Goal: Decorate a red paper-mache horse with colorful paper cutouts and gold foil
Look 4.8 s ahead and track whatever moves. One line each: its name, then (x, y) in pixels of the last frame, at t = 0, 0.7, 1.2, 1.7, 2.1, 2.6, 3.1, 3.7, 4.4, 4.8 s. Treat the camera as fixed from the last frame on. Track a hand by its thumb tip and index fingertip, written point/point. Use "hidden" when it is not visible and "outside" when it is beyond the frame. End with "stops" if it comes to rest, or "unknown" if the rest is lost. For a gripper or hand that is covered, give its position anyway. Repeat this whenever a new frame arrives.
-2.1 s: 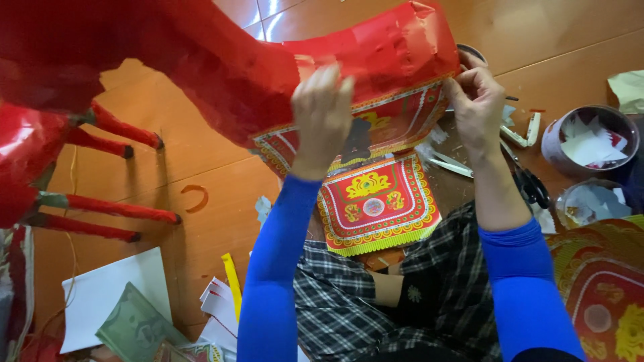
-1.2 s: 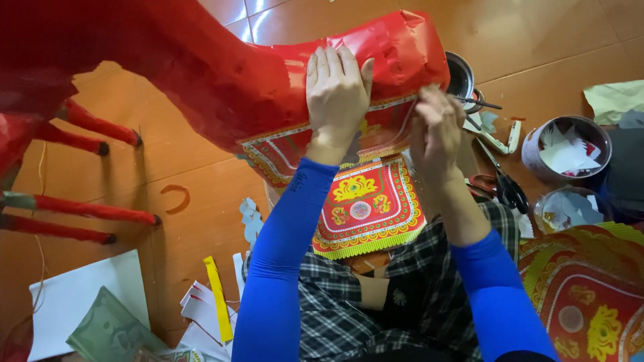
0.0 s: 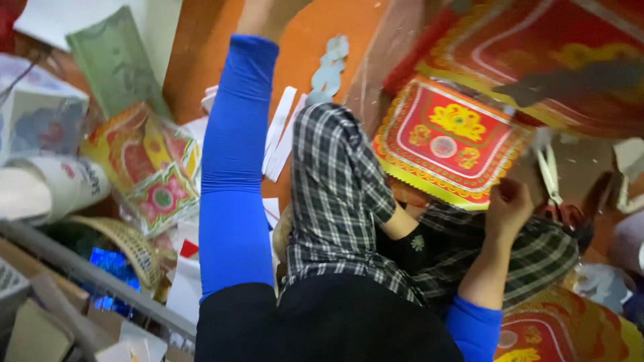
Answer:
white fringed paper tassel: (279, 126) (283, 108) (282, 106) outside outside outside outside outside outside outside
right hand: (494, 184)/(503, 179) (488, 171)/(488, 174) (483, 172)/(484, 174) (467, 166)/(468, 166) (468, 162)/(468, 164) (464, 161)/(463, 166) (463, 162)/(463, 165) (462, 167)/(462, 171) (452, 176)/(455, 173) (546, 213)/(548, 211)

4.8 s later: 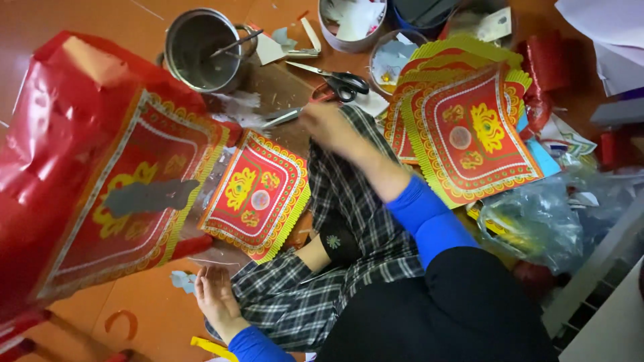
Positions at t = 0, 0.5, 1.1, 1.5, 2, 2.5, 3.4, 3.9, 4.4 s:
small scalloped paper ornament: hidden (409, 62) (390, 61) (391, 47) (280, 186) (262, 191) (213, 207) (120, 321) outside
left hand: (201, 279)/(202, 270) (211, 275)/(210, 268) (215, 277)/(214, 270) (222, 272)/(220, 267) (289, 193)/(282, 190) (269, 216)/(270, 216) (222, 217)/(192, 226) (142, 304)/(138, 314) outside
right hand: (304, 125)/(304, 123) (393, 79)/(395, 81) (392, 68)/(392, 66) (391, 48)/(384, 32) (281, 191)/(273, 178) (218, 87)/(219, 84) (221, 184)/(189, 169) (149, 295)/(137, 298) outside

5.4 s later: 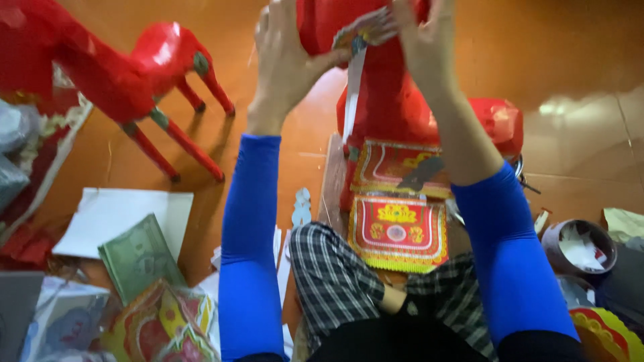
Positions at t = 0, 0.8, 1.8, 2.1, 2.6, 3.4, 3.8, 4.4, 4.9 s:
folded stack of gold foil strips: hidden (208, 245) (317, 214) (324, 219) (327, 223) (328, 223) (330, 226) (340, 228) (293, 222)
left hand: (352, 55)/outside (207, 272)/(203, 275) (308, 236)/(302, 234) (323, 228)/(310, 211) (327, 224)/(320, 206) (332, 227)/(320, 209) (336, 228)/(324, 212) (331, 228)/(329, 217) (269, 218)/(273, 213)
right hand: (400, 6)/outside (385, 229)/(388, 239) (303, 225)/(307, 220) (324, 224)/(325, 220) (327, 233)/(329, 224) (331, 230)/(329, 219) (336, 227)/(331, 221) (332, 230)/(340, 228) (366, 212)/(367, 213)

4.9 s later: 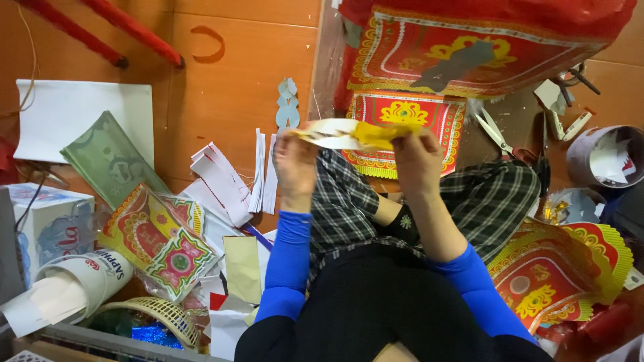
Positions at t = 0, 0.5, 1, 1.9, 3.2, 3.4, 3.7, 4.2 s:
folded stack of gold foil strips: (312, 135) (196, 170) (216, 188) stops
white-backed gold foil cutout strip: (380, 135) (416, 144) (420, 146) (440, 163) (393, 145) (382, 139) (379, 135) (376, 133)
thin dark glue brush: (584, 80) (584, 80) (584, 80) (584, 80) (584, 80) (569, 53) (574, 46) (498, 68)
left hand: (290, 136)/(294, 130) (175, 153)/(169, 135) (427, 161)/(429, 129) (433, 155)/(446, 152) (392, 160)/(386, 151) (388, 156)/(386, 153) (383, 152)/(381, 147) (384, 155)/(377, 142)
right hand: (408, 131)/(410, 131) (423, 137)/(431, 140) (422, 147)/(428, 141) (444, 154)/(447, 164) (496, 110)/(497, 107) (568, 66)/(569, 69) (543, 66)/(547, 63) (494, 79)/(492, 70)

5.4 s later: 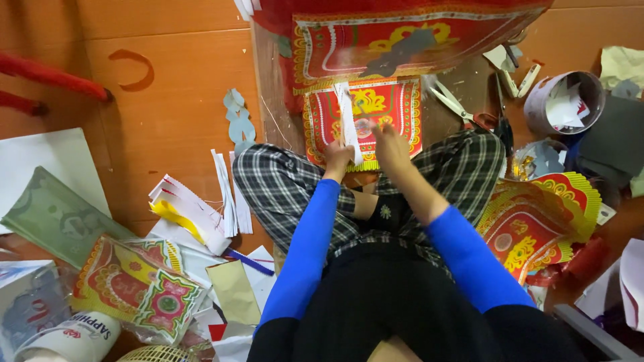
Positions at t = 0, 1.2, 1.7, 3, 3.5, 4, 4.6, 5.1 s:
thin dark glue brush: (366, 117) (511, 70) outside (367, 143) (339, 105) (347, 136) (350, 160) (360, 175)
left hand: (353, 148)/(351, 143) (359, 146)/(349, 135) (343, 142)/(346, 141) (346, 135)/(341, 132) (342, 140)/(343, 138) (343, 138)/(341, 136) (326, 126)/(335, 130) (339, 137)/(340, 134)
right hand: (380, 136)/(370, 123) (505, 106)/(501, 87) (494, 10)/(490, 14) (389, 170)/(379, 154) (364, 132)/(357, 122) (374, 166)/(363, 144) (378, 195)/(366, 173) (390, 207)/(378, 188)

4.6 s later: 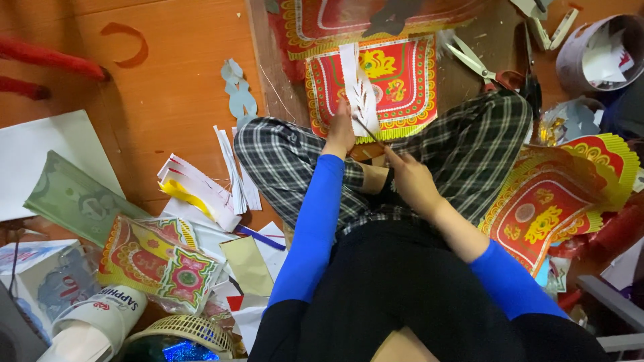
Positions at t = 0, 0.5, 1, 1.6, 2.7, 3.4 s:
white-backed gold foil cutout strip: (358, 90) (358, 88) (364, 90) (362, 90) (341, 113) (406, 140)
thin dark glue brush: (369, 134) (379, 149) (367, 65) (367, 61) hidden hidden
left hand: (343, 96)/(352, 99) (356, 107)/(357, 104) (364, 110)/(356, 111) (363, 109)/(359, 107) (349, 122)/(354, 124) (345, 121)/(356, 96)
right hand: (398, 170)/(385, 147) (411, 183)/(398, 162) (385, 100)/(378, 84) (380, 86)/(382, 89) (362, 153)/(358, 151) (424, 152)/(425, 122)

